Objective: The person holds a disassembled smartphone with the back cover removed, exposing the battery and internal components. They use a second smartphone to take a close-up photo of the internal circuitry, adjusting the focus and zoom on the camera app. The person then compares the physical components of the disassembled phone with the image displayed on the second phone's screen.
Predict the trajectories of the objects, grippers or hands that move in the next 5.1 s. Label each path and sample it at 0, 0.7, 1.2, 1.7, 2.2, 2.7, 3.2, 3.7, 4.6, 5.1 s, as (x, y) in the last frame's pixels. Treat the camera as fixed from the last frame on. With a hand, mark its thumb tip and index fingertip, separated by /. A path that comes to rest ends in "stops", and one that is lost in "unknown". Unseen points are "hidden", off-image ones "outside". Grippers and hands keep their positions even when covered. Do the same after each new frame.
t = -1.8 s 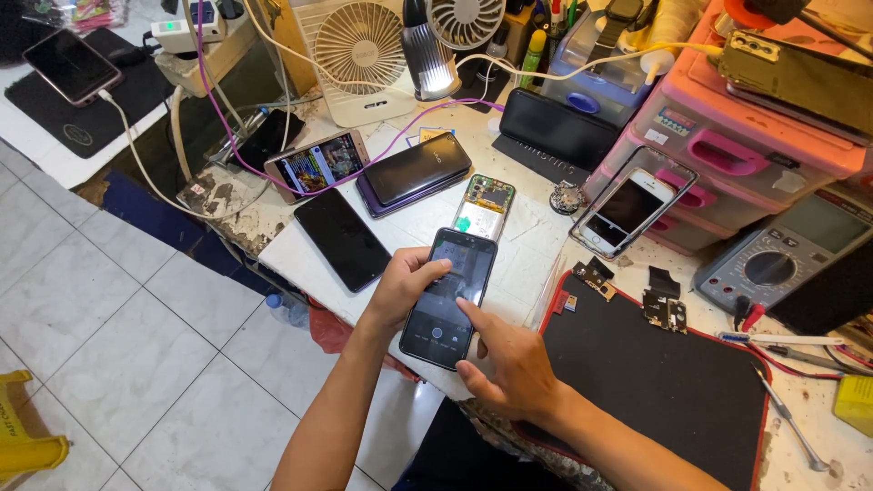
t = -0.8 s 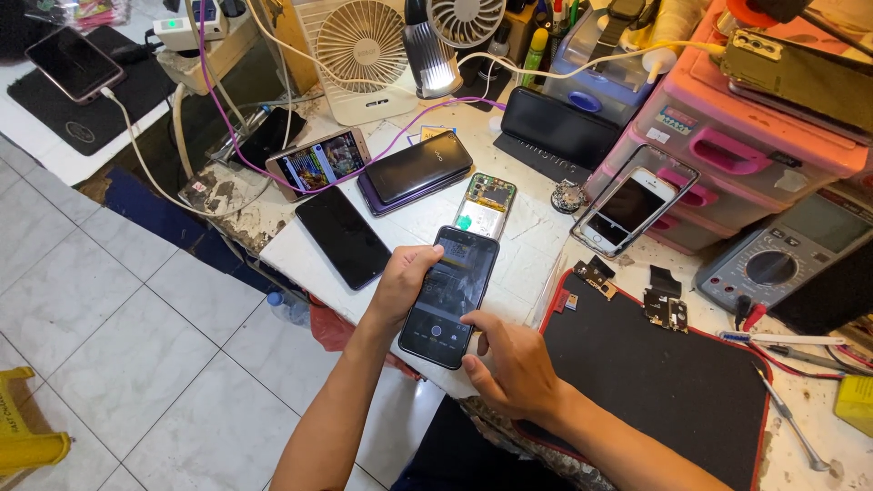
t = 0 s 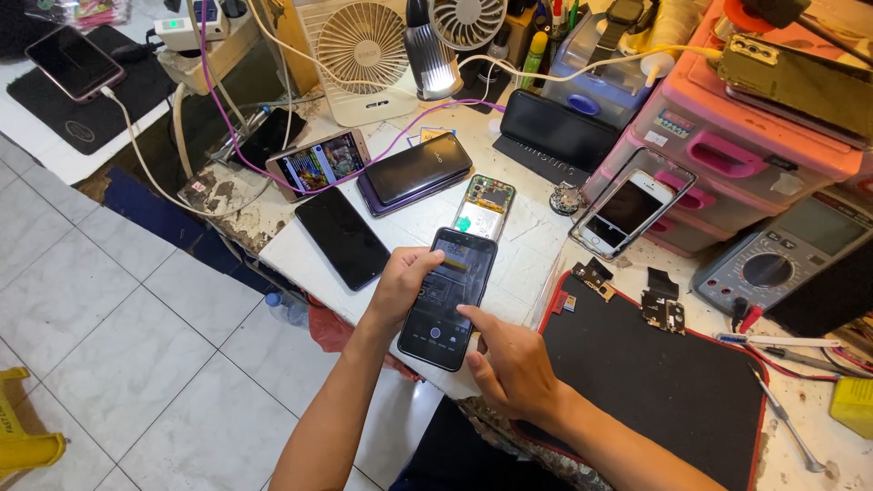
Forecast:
right hand: (471, 355)/(463, 311) (471, 354)/(466, 320) (472, 353)/(466, 322) (473, 354)/(467, 323) (448, 373)/(463, 330) (436, 367)/(452, 337) (435, 369)/(448, 336) (436, 370)/(443, 332) (503, 308)/(497, 261) (446, 382)/(466, 318)

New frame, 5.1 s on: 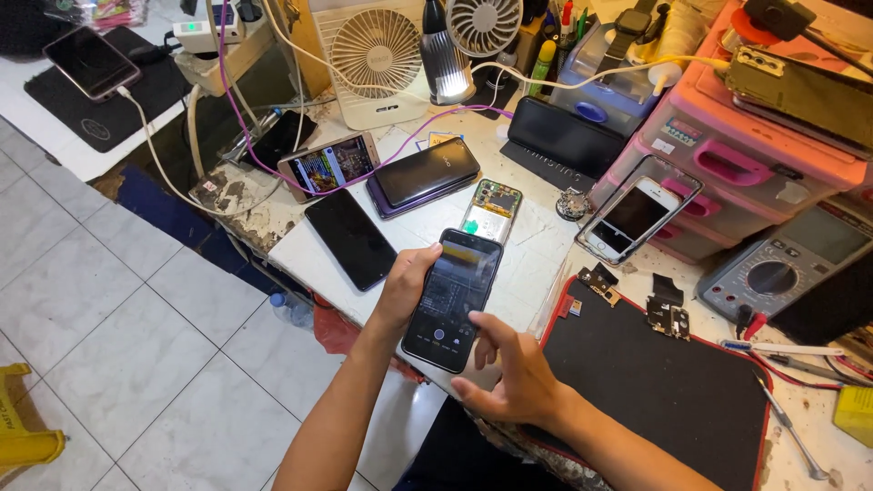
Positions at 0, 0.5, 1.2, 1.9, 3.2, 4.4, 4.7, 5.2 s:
left hand: (440, 243)/(458, 271) (442, 244)/(463, 267) (443, 243)/(464, 265) (444, 243)/(468, 264) (443, 243)/(466, 265) (445, 238)/(472, 247) (444, 239)/(469, 228) (441, 240)/(467, 231)
right hand: (454, 382)/(475, 319) (441, 379)/(442, 344) (443, 377)/(443, 340) (442, 379)/(445, 340) (443, 377)/(443, 340) (432, 334)/(407, 327) stops

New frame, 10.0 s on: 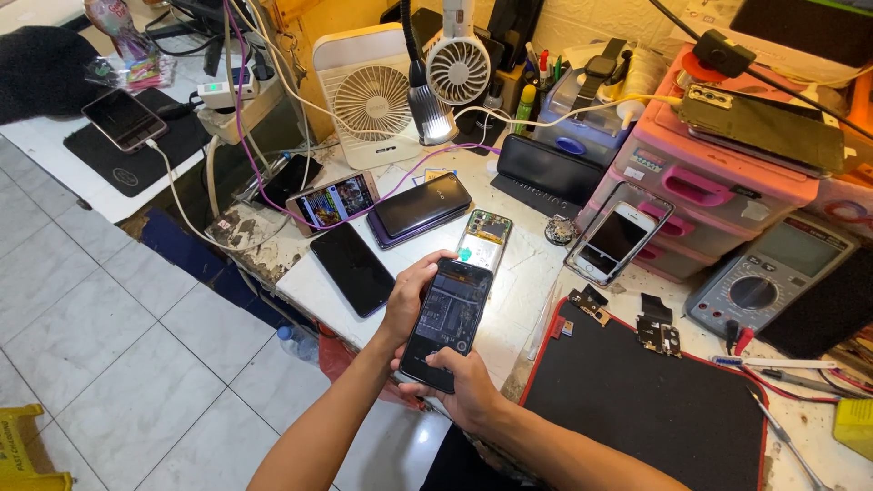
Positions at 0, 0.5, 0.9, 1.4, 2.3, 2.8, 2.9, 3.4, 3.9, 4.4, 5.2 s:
black smartphone with lit screen: (446, 325) (446, 325) (446, 323) (480, 299) (624, 307) (642, 307) (646, 306) (654, 307) (645, 310) (635, 309) (630, 309)
left hand: (433, 265)/(458, 259) (433, 263)/(458, 260) (431, 263)/(456, 257) (442, 253)/(464, 231) (597, 251)/(627, 238) (614, 286)/(627, 261) (603, 267)/(616, 247) (514, 268)/(484, 229) (637, 307)/(620, 257) (631, 301)/(632, 273) (621, 288)/(626, 277)
right hand: (425, 356)/(406, 340) (427, 356)/(406, 340) (427, 350)/(406, 335) (466, 359)/(479, 305) (644, 337)/(627, 302) (675, 335)/(653, 305) (679, 335)/(654, 307) (696, 337)/(667, 305) (643, 342)/(649, 307) (627, 341)/(635, 304) (628, 352)/(630, 300)

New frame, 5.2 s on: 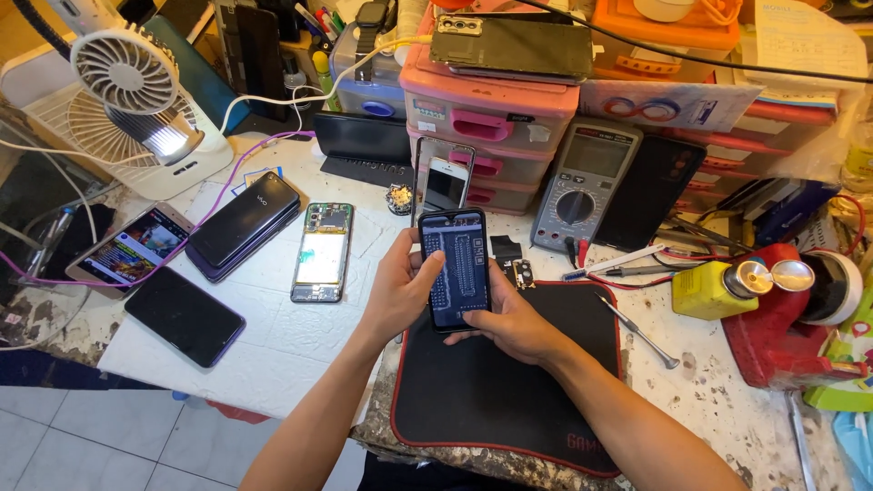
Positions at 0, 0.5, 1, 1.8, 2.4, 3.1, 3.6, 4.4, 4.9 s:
black smartphone with lit screen: (456, 270) (455, 269) (449, 268) (491, 271) (490, 272) (489, 274) (494, 305) (510, 338) (510, 336)
left hand: (439, 253)/(445, 239) (440, 254)/(441, 241) (426, 254)/(432, 240) (467, 286)/(457, 254) (472, 288)/(457, 256) (473, 290)/(455, 258) (480, 317)/(467, 273) (352, 271)/(301, 251) (336, 255)/(298, 241)
right hand: (465, 313)/(456, 259) (463, 310)/(454, 261) (475, 313)/(455, 262) (539, 271)/(539, 229) (538, 271)/(535, 238) (536, 270)/(532, 238) (521, 304)/(503, 276) (496, 313)/(477, 304) (497, 312)/(479, 300)

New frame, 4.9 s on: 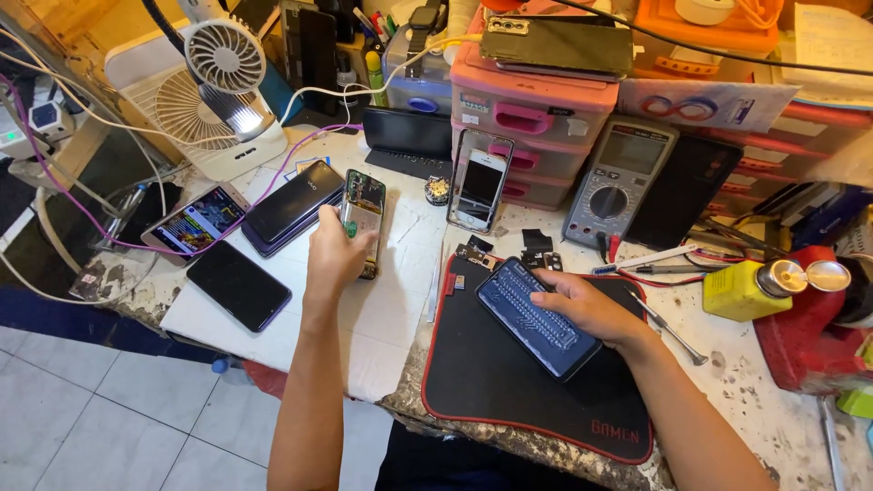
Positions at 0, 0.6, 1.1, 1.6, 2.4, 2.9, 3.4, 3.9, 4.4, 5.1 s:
black smartphone with lit screen: (539, 319) (564, 256) (598, 248) (607, 251) (581, 272) (594, 295) (603, 296) (623, 262) (627, 255) (606, 263)
disassembled smartphone with exposed battery: (360, 224) (441, 190) (487, 189) (502, 201) (454, 199) (467, 209) (466, 208) (466, 210) (481, 216) (484, 217)
left hand: (378, 236)/(344, 221) (463, 223)/(425, 163) (508, 228)/(482, 169) (526, 245)/(506, 183) (475, 235)/(452, 176) (486, 240)/(470, 189) (488, 240)/(470, 186) (488, 242)/(470, 189) (500, 250)/(491, 203) (503, 251)/(495, 206)
right hand: (528, 295)/(510, 285) (565, 272)/(569, 211) (567, 272)/(607, 216) (566, 271)/(611, 215) (627, 265)/(553, 249) (590, 324)/(571, 258) (601, 322)/(583, 260) (596, 291)/(592, 242) (617, 267)/(598, 229) (578, 288)/(581, 244)

